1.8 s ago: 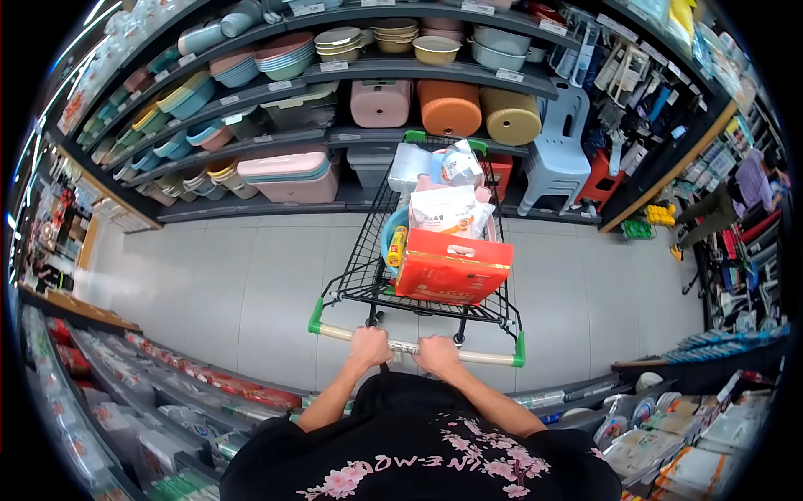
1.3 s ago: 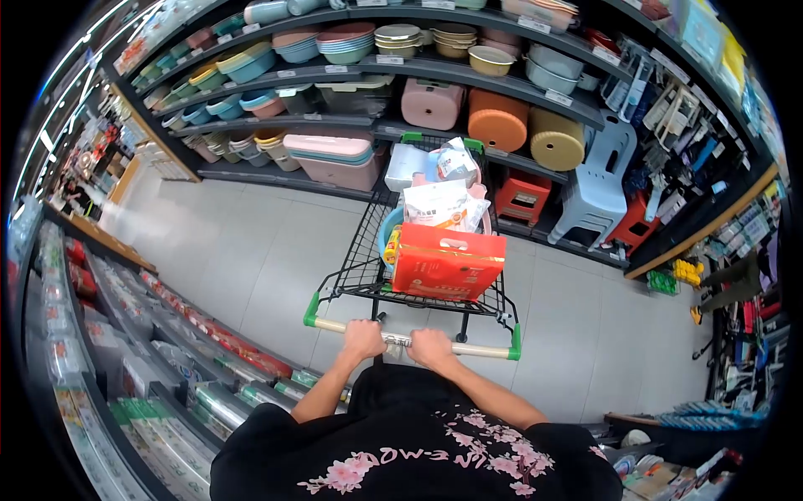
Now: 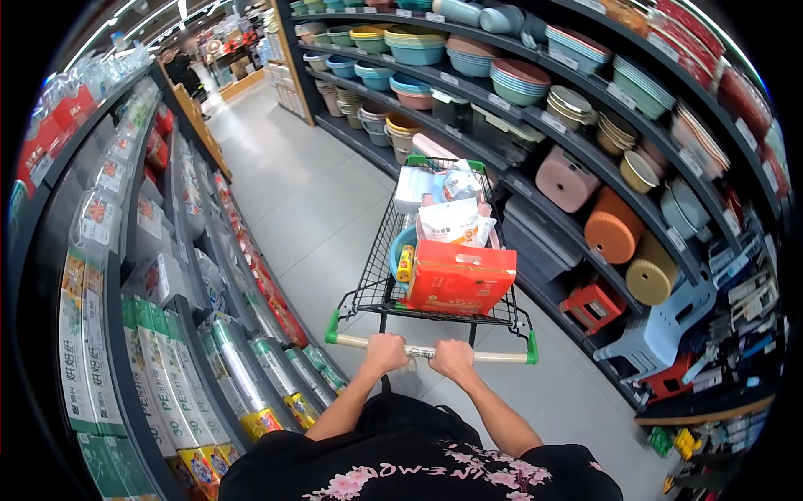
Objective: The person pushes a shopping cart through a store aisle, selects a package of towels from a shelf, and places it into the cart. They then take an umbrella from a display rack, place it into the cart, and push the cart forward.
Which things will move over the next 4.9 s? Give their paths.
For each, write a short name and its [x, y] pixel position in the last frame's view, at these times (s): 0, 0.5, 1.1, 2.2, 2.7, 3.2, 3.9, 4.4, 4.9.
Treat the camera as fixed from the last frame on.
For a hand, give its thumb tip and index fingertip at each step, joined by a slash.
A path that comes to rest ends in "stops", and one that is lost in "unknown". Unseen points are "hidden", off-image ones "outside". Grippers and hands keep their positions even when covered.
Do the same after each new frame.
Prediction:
shopping cart with green handle ends: [442, 248] [412, 216] [399, 195] [391, 162] [377, 147] [355, 128] [344, 114] [341, 106] [330, 100]
left hand: [413, 354]/[403, 350] [397, 300]/[387, 315] [385, 279]/[381, 292] [388, 229]/[385, 243] [377, 205]/[376, 218] [373, 177]/[363, 193] [350, 167]/[346, 170] [347, 153]/[345, 156] [337, 144]/[334, 147]
right hand: [438, 358]/[441, 355] [421, 321]/[425, 319] [427, 289]/[435, 283] [443, 232]/[445, 229] [431, 209]/[432, 207] [404, 180]/[407, 178] [378, 158]/[382, 158] [374, 143]/[377, 143] [363, 132]/[364, 132]

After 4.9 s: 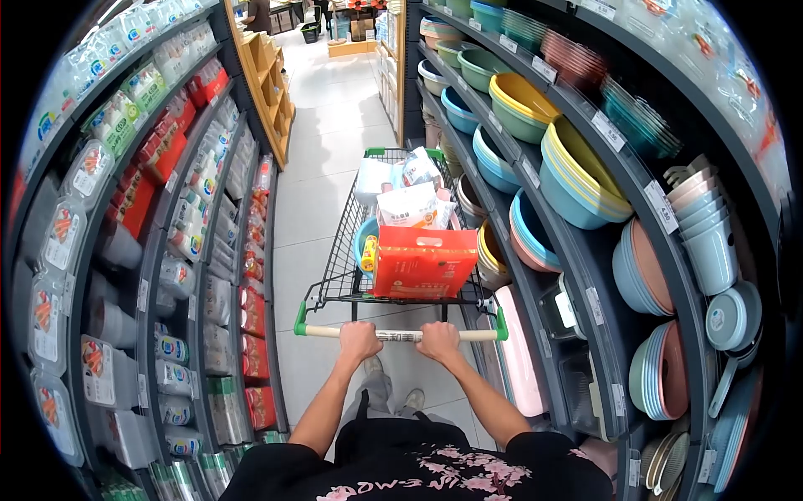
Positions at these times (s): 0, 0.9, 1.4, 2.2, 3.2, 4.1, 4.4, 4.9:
shopping cart with green handle ends: [404, 233] [371, 184] [367, 173] [368, 153] [361, 135] [345, 122] [339, 118] [336, 113]
left hand: [377, 339]/[372, 336] [352, 271]/[350, 271] [345, 255]/[343, 255] [345, 229]/[343, 229] [343, 205]/[341, 207] [327, 182]/[325, 184] [321, 175]/[319, 176] [318, 168]/[316, 170]
right hand: [425, 340]/[427, 336] [395, 271]/[400, 271] [390, 256]/[393, 257] [385, 226]/[390, 226] [382, 202]/[384, 203] [361, 179]/[365, 180] [354, 172]/[357, 174] [349, 166]/[352, 167]

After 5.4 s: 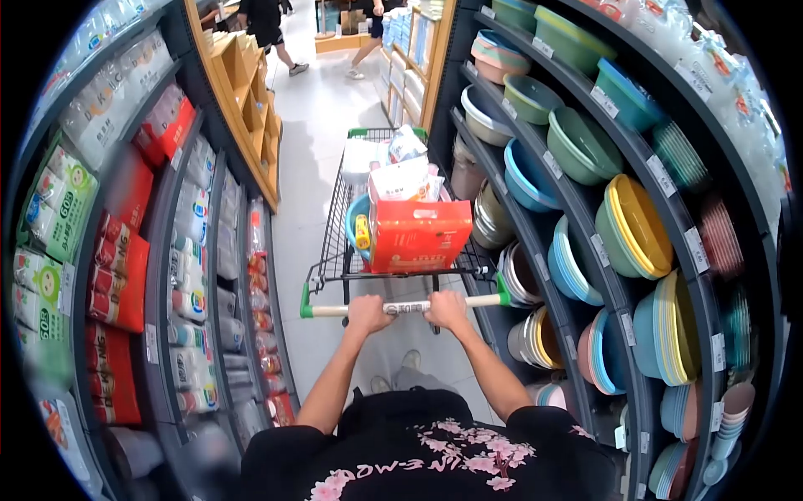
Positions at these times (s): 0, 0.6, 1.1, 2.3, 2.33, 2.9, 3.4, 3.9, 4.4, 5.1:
shopping cart with green handle ends: [398, 210] [404, 194] [393, 184] [385, 160] [387, 160] [402, 156] [395, 145] [371, 140] [354, 142] [373, 131]
left hand: [395, 314]/[379, 310] [395, 279]/[385, 290] [391, 258]/[386, 272] [383, 228]/[377, 241] [384, 228]/[379, 240] [400, 217]/[396, 230] [400, 204]/[395, 217] [395, 204]/[371, 212] [372, 199]/[348, 205] [383, 197]/[361, 203]
right hand: [433, 310]/[436, 307] [436, 292]/[437, 289] [426, 272]/[431, 267] [410, 244]/[416, 243] [411, 244]/[417, 243] [427, 232]/[434, 230] [429, 216]/[432, 215] [396, 203]/[404, 201] [376, 201]/[385, 199] [386, 199]/[394, 195]

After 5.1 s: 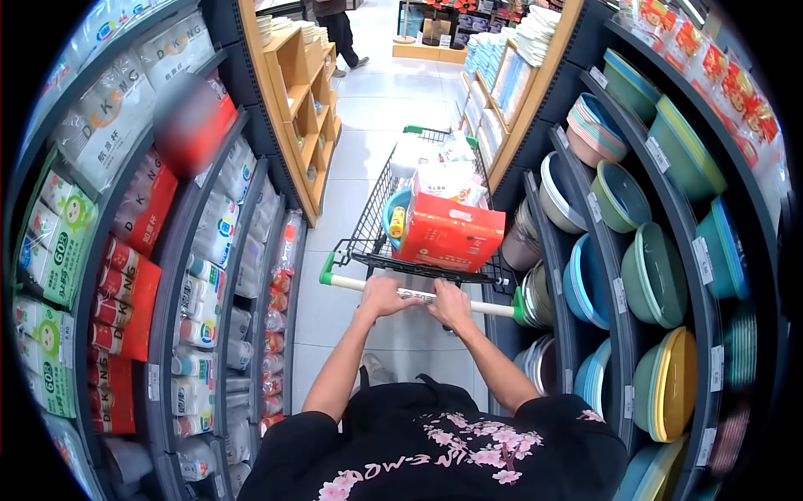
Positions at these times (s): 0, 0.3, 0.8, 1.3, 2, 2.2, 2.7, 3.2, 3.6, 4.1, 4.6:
shopping cart with green handle ends: [433, 209] [434, 213] [442, 222] [454, 231] [452, 248] [450, 256] [449, 279] [459, 306] [460, 320] [464, 326] [467, 315]
left hand: [426, 303]/[399, 295] [438, 310]/[410, 303] [448, 328]/[419, 321] [391, 321]/[381, 314] [356, 339]/[346, 323] [351, 351]/[339, 333] [348, 391]/[337, 371] [367, 428]/[354, 410] [375, 440]/[376, 431] [348, 418]/[355, 417] [312, 268]/[340, 257]
right hand: [429, 298]/[439, 294] [444, 308]/[451, 306] [455, 325]/[460, 324] [447, 332]/[452, 328] [414, 355]/[417, 354] [407, 365]/[410, 365] [408, 403]/[416, 396] [412, 432]/[444, 436] [420, 438]/[453, 451] [425, 438]/[449, 445] [316, 274]/[353, 268]

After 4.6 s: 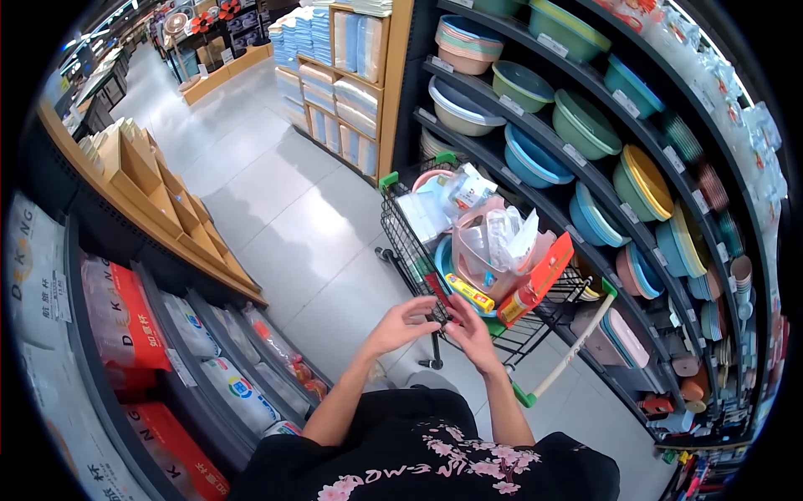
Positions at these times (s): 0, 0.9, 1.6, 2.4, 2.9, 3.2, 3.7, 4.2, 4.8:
left hand: [438, 329]/[437, 299] [382, 176]/[379, 136] [326, 124]/[336, 101] [257, 90]/[288, 75] [284, 70]/[312, 56] [311, 47]/[333, 44] [362, 39]/[361, 37] unknown
right hand: [448, 329]/[458, 295] [379, 175]/[388, 139] [323, 123]/[345, 100] [257, 89]/[293, 73] [283, 66]/[317, 57] [310, 47]/[337, 45] [362, 44]/[383, 46] [368, 49]/[387, 49] [371, 54]/[374, 59]

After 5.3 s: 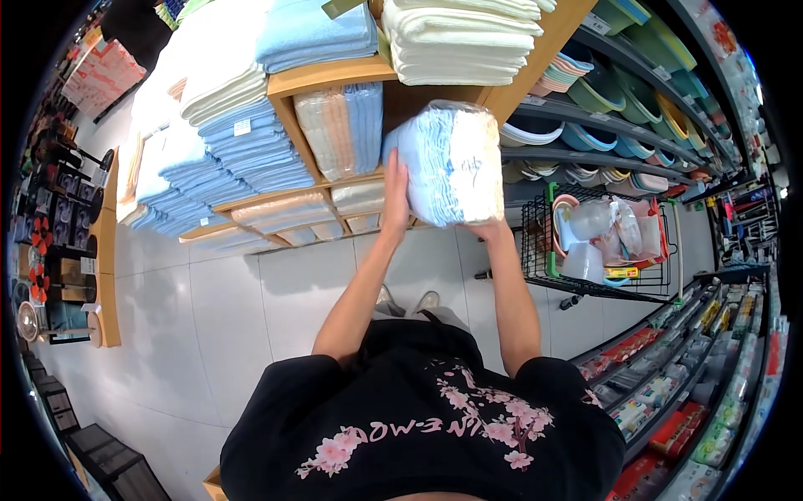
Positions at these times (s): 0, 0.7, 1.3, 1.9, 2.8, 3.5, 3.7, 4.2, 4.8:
plastic-wrapped pack of blue, white and peach towels: [445, 165] [561, 273] [599, 323] [610, 297] [627, 270] [642, 286] [639, 287] [650, 291] [637, 283]
left hand: [409, 163]/[405, 143] [558, 328]/[564, 283] [586, 337]/[565, 293] [586, 301]/[569, 284] [640, 270]/[618, 230] [639, 288]/[629, 274] [641, 288]/[634, 286] [654, 291]/[646, 273] [611, 272]/[609, 274]
right hand: [480, 176]/[459, 170] [566, 312]/[552, 289] [610, 363]/[640, 324] [658, 337]/[648, 309] [662, 306]/[649, 286] [676, 318]/[663, 297] [656, 308]/[642, 292] [669, 308]/[659, 290] [662, 306]/[676, 290]

